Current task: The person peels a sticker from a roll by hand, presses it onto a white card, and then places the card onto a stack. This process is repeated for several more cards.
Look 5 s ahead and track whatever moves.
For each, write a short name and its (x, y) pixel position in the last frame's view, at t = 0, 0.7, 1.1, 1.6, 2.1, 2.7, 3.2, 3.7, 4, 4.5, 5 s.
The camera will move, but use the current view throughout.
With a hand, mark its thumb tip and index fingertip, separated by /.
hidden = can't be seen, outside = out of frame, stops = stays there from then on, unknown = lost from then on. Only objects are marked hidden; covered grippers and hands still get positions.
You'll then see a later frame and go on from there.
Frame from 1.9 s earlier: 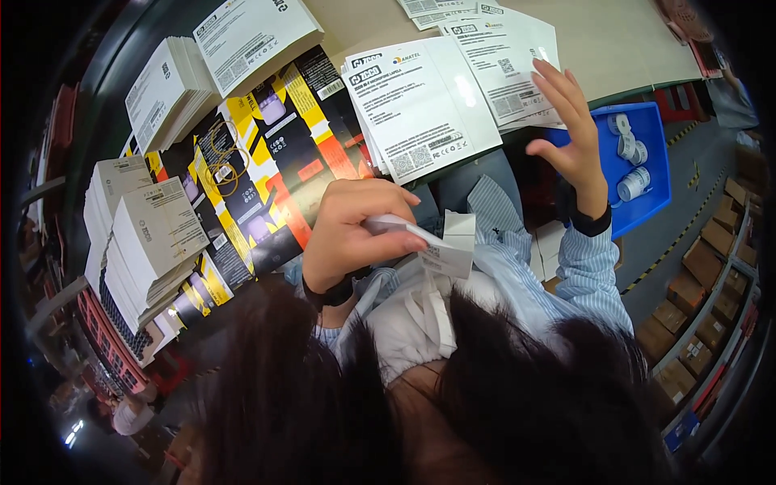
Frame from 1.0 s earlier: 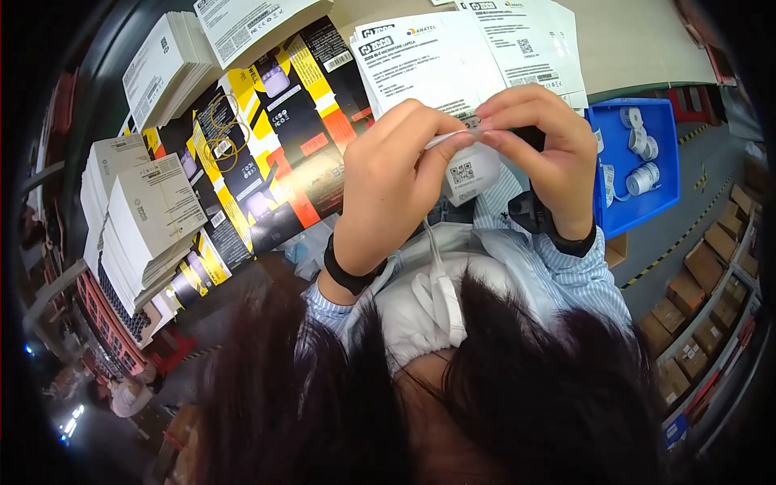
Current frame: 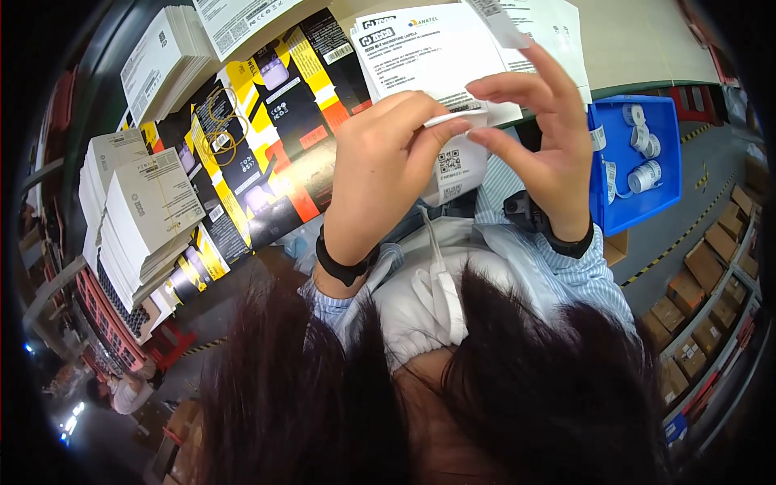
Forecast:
white QR label backing strip: (457, 155) (467, 143) (466, 170) (467, 167) (470, 170) (471, 169) (472, 172) (464, 172) (424, 233) (466, 185) (474, 181)
white printed card: (434, 58) (434, 58) (434, 58) (434, 58) (434, 58) (434, 58) (434, 58) (427, 74) (442, 112) (530, 37) (530, 37)
small QR code sticker: (498, 21) (599, 14) hidden hidden hidden hidden hidden hidden hidden hidden (446, 82)
small QR code sticker: (458, 115) (508, 87) (444, 81) (436, 78) (437, 78) (438, 78) (431, 77) (432, 77) (472, 49) (527, 17) (527, 17)
left hand: (459, 124)/(444, 123) (478, 141)/(440, 134) (475, 170)/(446, 156) (473, 172)/(444, 155) (470, 171)/(447, 159) (472, 170)/(448, 157) (474, 175)/(446, 161) (472, 174)/(443, 164) (432, 231)/(416, 207) (470, 183)/(448, 161) (480, 177)/(453, 163)
right hand: (471, 136)/(505, 39) (546, 84)/(601, 18) (461, 64)/outside (467, 74)/outside (459, 69)/outside (450, 71)/(447, 5) (418, 85)/outside (459, 80)/(454, 20) (474, 149)/(445, 109) (558, 74)/(556, 51) (460, 68)/(466, 63)

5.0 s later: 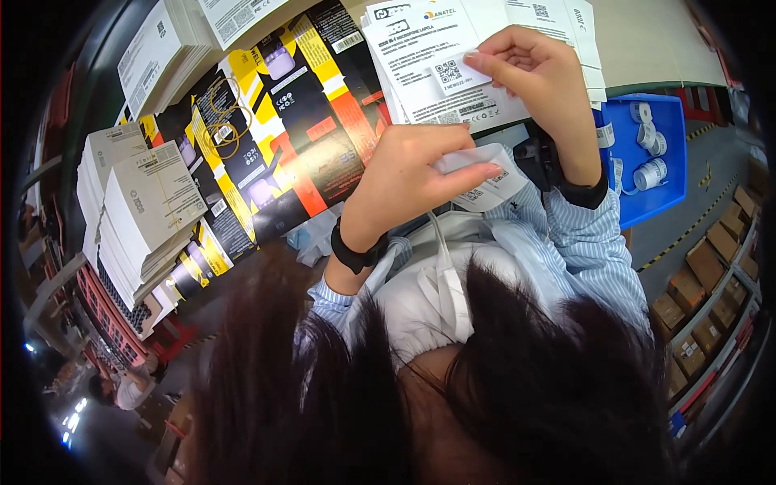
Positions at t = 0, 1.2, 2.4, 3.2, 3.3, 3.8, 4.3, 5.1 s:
white QR label backing strip: (487, 177) (487, 174) (492, 173) (463, 238) (469, 239) (492, 195) (497, 161) (467, 164)
white printed card: (446, 68) (446, 68) (447, 69) (524, 50) (566, 20) (554, 29) stops
white printed card: hidden hidden hidden (449, 61) (449, 61) (449, 61) (449, 61) (601, 63)
small QR code sticker: (458, 74) (450, 72) (449, 69) (527, 42) (569, 14) (555, 30) stops
left hand: (493, 173)/(466, 158) (494, 173)/(468, 155) (495, 171)/(471, 154) (466, 260)/(445, 225) (470, 256)/(449, 219) (491, 183)/(470, 170) (477, 148)/(471, 137) (478, 123)/(458, 126)
right hand: (473, 60)/(478, 56) (463, 62)/(475, 66) (491, 53)/outside (571, 98)/(563, 75) (595, 75)/(593, 55) (536, 212)/(557, 98) (513, 167)/(527, 76) (611, 95)/(615, 72)

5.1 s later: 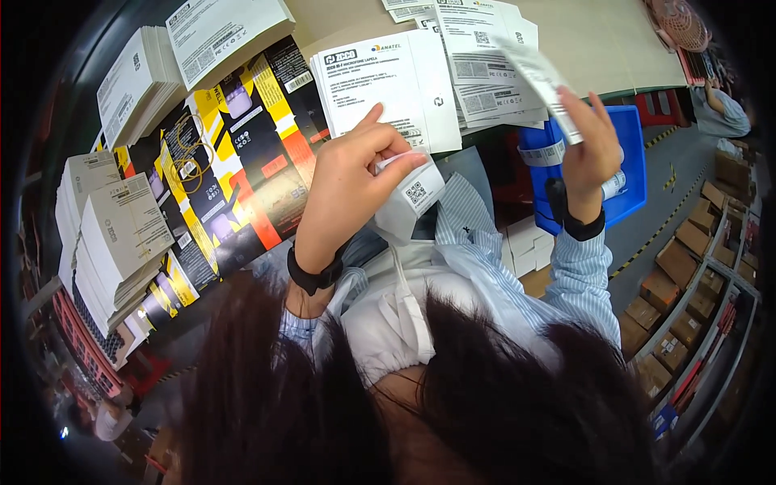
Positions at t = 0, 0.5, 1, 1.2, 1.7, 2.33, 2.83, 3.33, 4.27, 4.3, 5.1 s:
white QR label backing strip: (410, 194) (420, 174) (433, 160) (431, 147) (408, 158) (441, 168) (435, 186) (452, 211) (442, 213) stops
white printed card: (540, 85) (494, 55) stops
small QR code sticker: hidden hidden (420, 136) (532, 93) (417, 62) (505, 34) hidden hidden hidden hidden hidden
small QR code sticker: hidden hidden hidden hidden (408, 145) (436, 130) (418, 98) (406, 100) (400, 101) stops
left hand: (419, 155)/(400, 159) (414, 155)/(407, 152) (426, 150)/(419, 136) (421, 154)/(412, 136) (415, 135)/(402, 123) (423, 157)/(392, 160) (428, 186)/(395, 198) (444, 211)/(416, 220) (447, 215)/(415, 221) stops
right hand: (555, 114)/(556, 92) (499, 128)/(510, 93) (452, 142)/(447, 122) (515, 103)/(541, 47) (430, 164)/(437, 76) (486, 136)/(538, 37) (433, 88)/(467, 1) (421, 88)/(453, 14) (416, 92)/(445, 20) (415, 92)/(445, 20) unknown

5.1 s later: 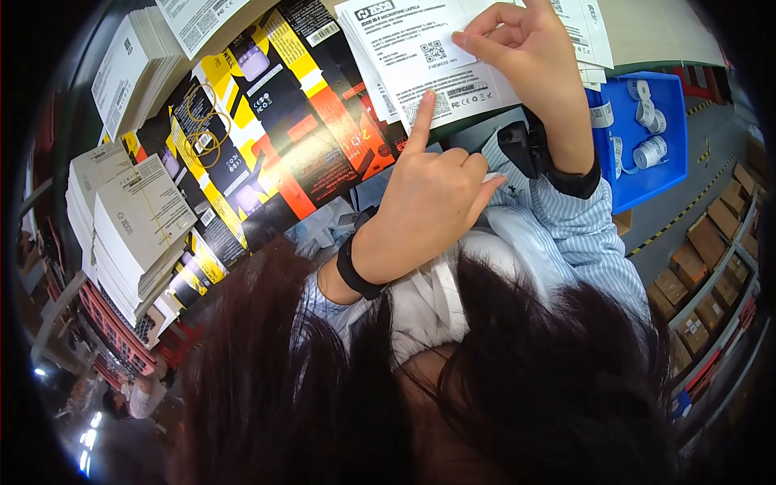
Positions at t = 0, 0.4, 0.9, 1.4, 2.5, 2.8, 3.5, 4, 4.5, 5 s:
white QR label backing strip: (493, 177) (494, 176) (497, 176) (471, 217) (504, 205) (513, 204) (506, 193) (511, 197) (479, 168) (483, 177)
white printed card: (432, 56) (432, 56) (432, 56) (446, 76) (451, 79) (450, 78) (455, 77) (549, 9) stops
small QR code sticker: hidden hidden hidden hidden (560, 17) (560, 20) (567, 38) (664, 27) (504, 38) (453, 70)
small QR code sticker: (440, 50) (440, 49) (438, 53) (442, 73) (449, 78) (448, 77) (450, 77) (544, 7) stops
left hand: (500, 182)/(464, 186) (497, 181)/(465, 185) (499, 181)/(466, 185) (468, 206)/(429, 209) (498, 201)/(462, 199) (503, 198)/(472, 199) (497, 191)/(468, 193) (499, 185)/(467, 193) (491, 170)/(456, 177) (486, 180)/(455, 185)

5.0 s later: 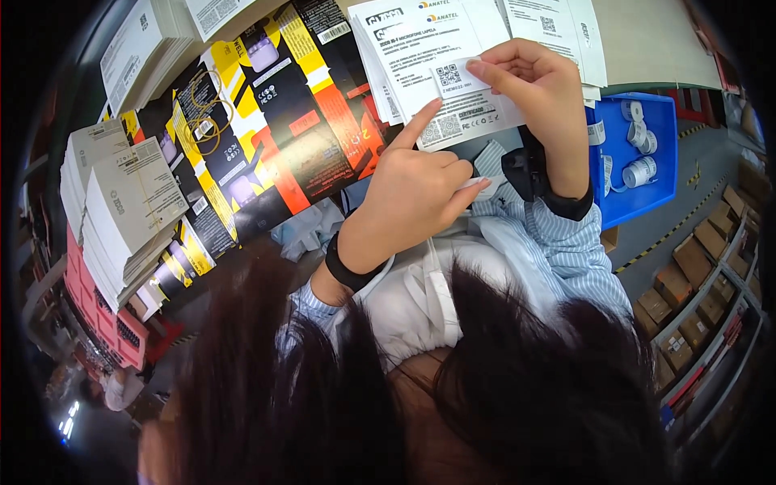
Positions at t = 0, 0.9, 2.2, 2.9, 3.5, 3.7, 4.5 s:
white QR label backing strip: (478, 183) (474, 183) (437, 205) (466, 182) (481, 153) (469, 150) (485, 154)
white printed card: (449, 80) (449, 80) (450, 100) (568, 37) stops
small QR code sticker: (458, 78) (455, 77) (447, 96) (550, 28) stops
small QR code sticker: hidden hidden hidden hidden (488, 123) (577, 98) (504, 21)
left hand: (481, 186)/(450, 189) (481, 185)/(452, 187) (421, 187)/(399, 193) (444, 152)/(427, 162) (478, 141)/(466, 131) (478, 146)/(463, 132) (476, 137)/(455, 144)
right hand: (471, 70)/(475, 62) (468, 71)/(476, 67) (487, 146)/(470, 106) (578, 114)/(587, 85) (502, 127)/(506, 116) (553, 109)/(578, 64) (503, 126)/(539, 40)

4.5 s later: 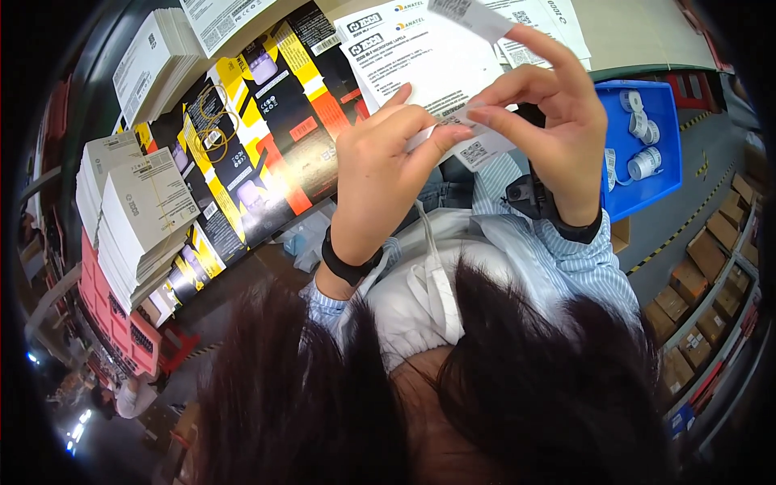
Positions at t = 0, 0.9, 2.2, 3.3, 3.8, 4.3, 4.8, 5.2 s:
white QR label backing strip: (467, 142) (472, 152) (473, 153) (476, 151) (468, 159) (438, 159) (468, 176) (451, 150)
white printed card: (424, 68) (424, 68) (424, 68) (424, 68) (424, 68) (421, 75) (531, 20) (510, 28)
small QR code sticker: (468, 15) hidden hidden hidden hidden hidden hidden (518, 18)
small QR code sticker: (453, 120) (430, 80) (430, 83) (432, 82) (431, 81) (427, 77) (536, 18) hidden
left hand: (458, 128)/(439, 136) (466, 160)/(437, 158) (465, 160)/(442, 156) (461, 152)/(444, 154) (466, 160)/(441, 158) (456, 165)/(434, 160) (438, 174)/(427, 172) (457, 154)/(432, 157)
right hand: (481, 114)/(503, 27) (438, 70)/outside (448, 82)/outside (438, 73)/outside (428, 96)/(458, 7) (457, 81)/(469, 16) (560, 65)/(563, 33) (523, 62)/(534, 32)

